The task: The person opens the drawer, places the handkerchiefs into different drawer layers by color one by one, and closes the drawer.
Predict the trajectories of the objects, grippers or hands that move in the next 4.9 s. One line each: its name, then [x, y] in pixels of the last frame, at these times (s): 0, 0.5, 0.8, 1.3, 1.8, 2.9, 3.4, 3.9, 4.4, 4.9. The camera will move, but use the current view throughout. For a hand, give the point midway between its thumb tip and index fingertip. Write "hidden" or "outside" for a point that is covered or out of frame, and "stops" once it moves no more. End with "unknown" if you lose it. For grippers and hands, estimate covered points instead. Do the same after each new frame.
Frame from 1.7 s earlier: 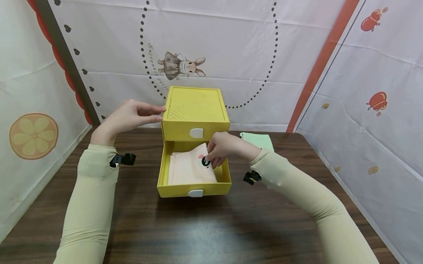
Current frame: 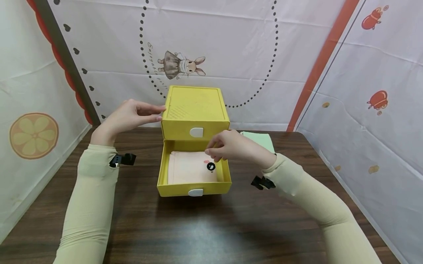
right hand: [204, 155] [206, 158] [206, 162] [207, 171] [209, 181] [205, 200] [200, 203] [197, 204] [197, 202] [197, 197]

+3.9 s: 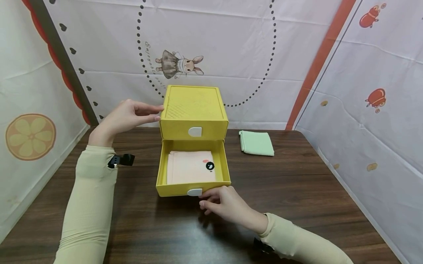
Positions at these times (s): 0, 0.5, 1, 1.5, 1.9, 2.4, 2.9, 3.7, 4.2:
yellow drawer with white handle: [193, 175] [193, 175] [194, 172] [192, 166] [193, 162] [194, 157] [194, 154] [193, 152] [193, 149]
right hand: [196, 203] [196, 202] [196, 197] [194, 189] [194, 184] [196, 175] [196, 168] [195, 162] [195, 159]

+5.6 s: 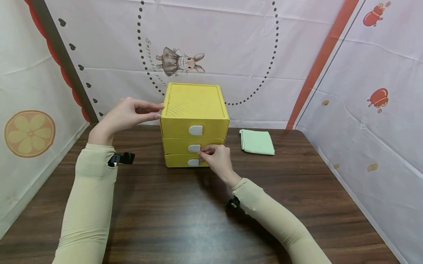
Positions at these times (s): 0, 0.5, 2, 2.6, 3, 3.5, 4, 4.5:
right hand: [195, 153] [196, 157] [195, 165] [195, 166] [196, 168] [195, 170] [195, 174] [195, 179]

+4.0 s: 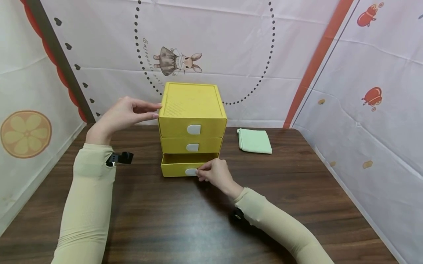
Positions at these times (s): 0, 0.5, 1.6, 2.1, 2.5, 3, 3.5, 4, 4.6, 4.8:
yellow drawer with white handle: [190, 164] [190, 166] [191, 171] [190, 173] [190, 175] [190, 179] [190, 182] stops
right hand: [193, 173] [193, 178] [194, 185] [194, 188] [194, 191] [194, 196] [194, 201] stops

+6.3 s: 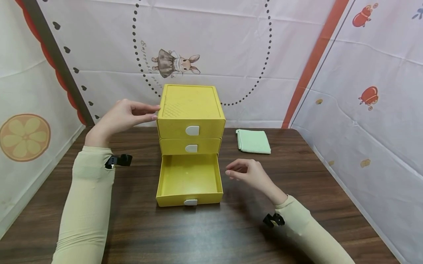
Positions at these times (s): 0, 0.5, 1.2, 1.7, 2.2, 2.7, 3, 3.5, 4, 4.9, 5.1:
right hand: [224, 172] [233, 159] [240, 149] [245, 145] [251, 142] [258, 140] [260, 141] [265, 143] [265, 145] stops

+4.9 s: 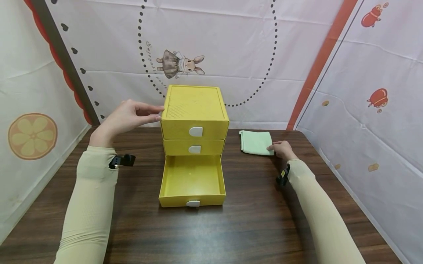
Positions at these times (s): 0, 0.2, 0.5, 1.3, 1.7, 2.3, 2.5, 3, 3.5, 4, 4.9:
light green folded handkerchief: [256, 143] [256, 142] [256, 142] [257, 141] [258, 141] [260, 140] [261, 140] [263, 141] [262, 143] [263, 146] [262, 155]
right hand: [268, 146] [267, 147] [269, 146] [268, 142] [268, 141] [269, 137] [269, 136] [270, 136] [270, 139] [271, 142] [272, 150]

